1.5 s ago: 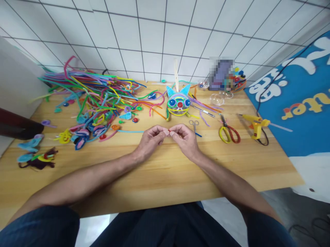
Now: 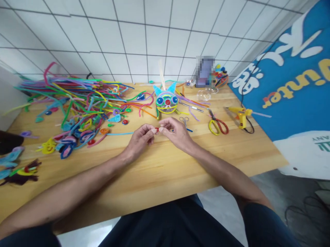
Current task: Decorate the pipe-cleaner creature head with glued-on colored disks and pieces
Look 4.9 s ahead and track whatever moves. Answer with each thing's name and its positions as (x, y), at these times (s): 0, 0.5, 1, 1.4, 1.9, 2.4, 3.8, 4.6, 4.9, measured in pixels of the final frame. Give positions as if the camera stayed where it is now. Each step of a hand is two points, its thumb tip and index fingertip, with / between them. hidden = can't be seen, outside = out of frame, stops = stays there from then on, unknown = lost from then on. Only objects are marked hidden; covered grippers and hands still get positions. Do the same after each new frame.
small red pipe-cleaner disk: (157, 130) (164, 133) (166, 132) stops
yellow hot glue gun: (242, 113) (242, 113) (244, 113) (240, 108) (191, 117) (190, 119) stops
left hand: (159, 129)/(156, 132) (166, 133)/(162, 135) (166, 132)/(163, 135) stops
right hand: (161, 129)/(160, 125) (199, 132)/(198, 131) (240, 118)/(251, 118) (235, 115)/(236, 121) (185, 123)/(191, 123) (189, 126)/(191, 123) stops

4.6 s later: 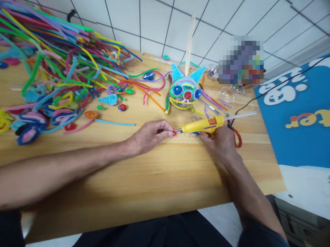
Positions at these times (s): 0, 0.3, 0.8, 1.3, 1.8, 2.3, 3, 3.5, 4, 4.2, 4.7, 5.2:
small red pipe-cleaner disk: (174, 133) (174, 133) (174, 133) (173, 131) (176, 142) (180, 150) (178, 139) (178, 143) (177, 145) (177, 144) stops
yellow hot glue gun: (206, 125) (206, 125) (206, 125) (231, 118) (262, 131) stops
left hand: (173, 133)/(171, 137) (172, 133)/(171, 137) (172, 133)/(171, 136) (173, 132)/(170, 135) (172, 143)/(173, 145) (173, 152)/(177, 153) (177, 141)/(175, 142) (178, 143)/(176, 144) (177, 145)/(176, 145) (177, 146)/(176, 146) (175, 142)/(173, 143) (176, 145)/(175, 146)
right hand: (202, 131)/(203, 129) (203, 132)/(203, 128) (203, 132)/(203, 129) (219, 125)/(222, 124) (254, 133)/(256, 134) (232, 147)/(231, 143) (179, 142)/(176, 142) (179, 145)/(176, 144) (176, 148)/(173, 146) (178, 146)/(173, 145) (176, 144)/(178, 143) (180, 144)/(180, 148)

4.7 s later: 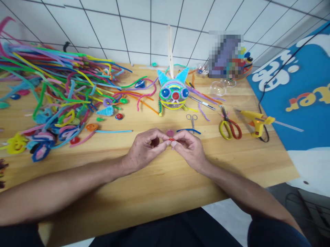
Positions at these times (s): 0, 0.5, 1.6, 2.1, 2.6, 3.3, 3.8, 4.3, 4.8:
small red pipe-cleaner disk: (172, 139) (172, 141) (167, 133) (166, 132) (169, 144) stops
yellow hot glue gun: (259, 119) (259, 119) (259, 119) (259, 119) (235, 123) (196, 130) (192, 131) stops
left hand: (169, 141)/(169, 142) (170, 144)/(170, 144) (169, 135)/(165, 136) (169, 136)/(164, 135) (167, 143)/(167, 145) stops
right hand: (171, 143)/(173, 142) (175, 143)/(174, 146) (182, 134)/(182, 136) (259, 132)/(261, 136) unknown

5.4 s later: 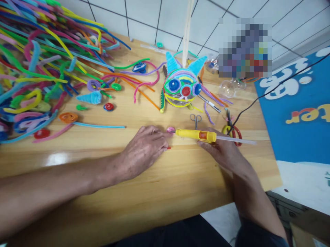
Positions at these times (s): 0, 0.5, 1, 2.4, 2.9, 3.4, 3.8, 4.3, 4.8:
small red pipe-cleaner disk: (169, 148) (169, 147) (170, 146) (170, 138) (173, 143) (175, 149) (174, 152) (176, 147) (175, 146)
yellow hot glue gun: (199, 136) (199, 136) (203, 133) (261, 121) (266, 125) stops
left hand: (167, 146)/(168, 149) (167, 146)/(167, 149) (167, 146)/(167, 150) (168, 139)/(166, 140) (170, 144)/(170, 144) (171, 150)/(174, 150) (170, 152)/(176, 152) (171, 149)/(173, 148) (171, 149)/(173, 148)
right hand: (198, 141)/(196, 139) (199, 141)/(195, 137) (200, 141)/(198, 140) (252, 129)/(256, 130) (191, 145)/(188, 143) (177, 150)/(172, 146) (176, 153)/(173, 149) (177, 151)/(176, 146) (177, 148)/(177, 147)

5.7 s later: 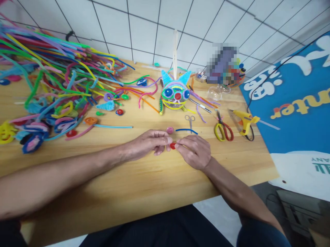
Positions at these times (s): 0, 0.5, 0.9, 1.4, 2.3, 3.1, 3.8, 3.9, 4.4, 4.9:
small red pipe-cleaner disk: (173, 146) (170, 139) (171, 141) (175, 130) (171, 130) stops
left hand: (176, 142)/(169, 147) (171, 138)/(167, 143) (169, 138)/(166, 144) (164, 132)/(166, 135) (167, 145)/(171, 136) stops
right hand: (176, 149)/(172, 151) (179, 140)/(176, 141) (175, 140)/(176, 143) (178, 130)/(178, 133) (173, 129)/(175, 131) (175, 131)/(170, 129) (174, 131)/(169, 130) (174, 131)/(170, 130) (174, 130)/(172, 130) (175, 131)/(172, 130)

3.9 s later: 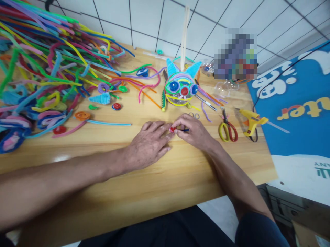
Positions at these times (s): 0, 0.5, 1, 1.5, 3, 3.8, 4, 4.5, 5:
left hand: (169, 145)/(173, 135) (169, 145)/(173, 135) (169, 145)/(173, 135) (168, 140)/(171, 132) (165, 135)/(171, 129) (165, 136)/(172, 131) (165, 137)/(172, 132) (166, 136)/(174, 129) (167, 134)/(171, 123)

